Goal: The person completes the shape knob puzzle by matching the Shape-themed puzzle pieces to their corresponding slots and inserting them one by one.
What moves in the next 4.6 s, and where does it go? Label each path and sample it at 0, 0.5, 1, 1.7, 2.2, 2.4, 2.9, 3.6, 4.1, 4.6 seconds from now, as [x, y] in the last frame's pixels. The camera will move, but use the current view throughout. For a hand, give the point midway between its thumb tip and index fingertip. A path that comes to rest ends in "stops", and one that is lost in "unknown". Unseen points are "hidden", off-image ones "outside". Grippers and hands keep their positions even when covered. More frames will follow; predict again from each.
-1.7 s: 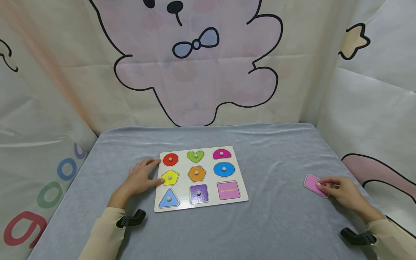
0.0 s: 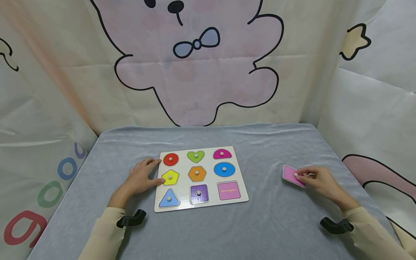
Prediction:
pink rectangle puzzle piece: [294, 176] [285, 175] [275, 173] [263, 173] [255, 174] [252, 174] [244, 176] [234, 184] [229, 189] [229, 190]
right hand: [300, 177] [291, 175] [281, 174] [267, 175] [260, 175] [256, 176] [247, 177] [237, 184] [233, 189] [231, 190]

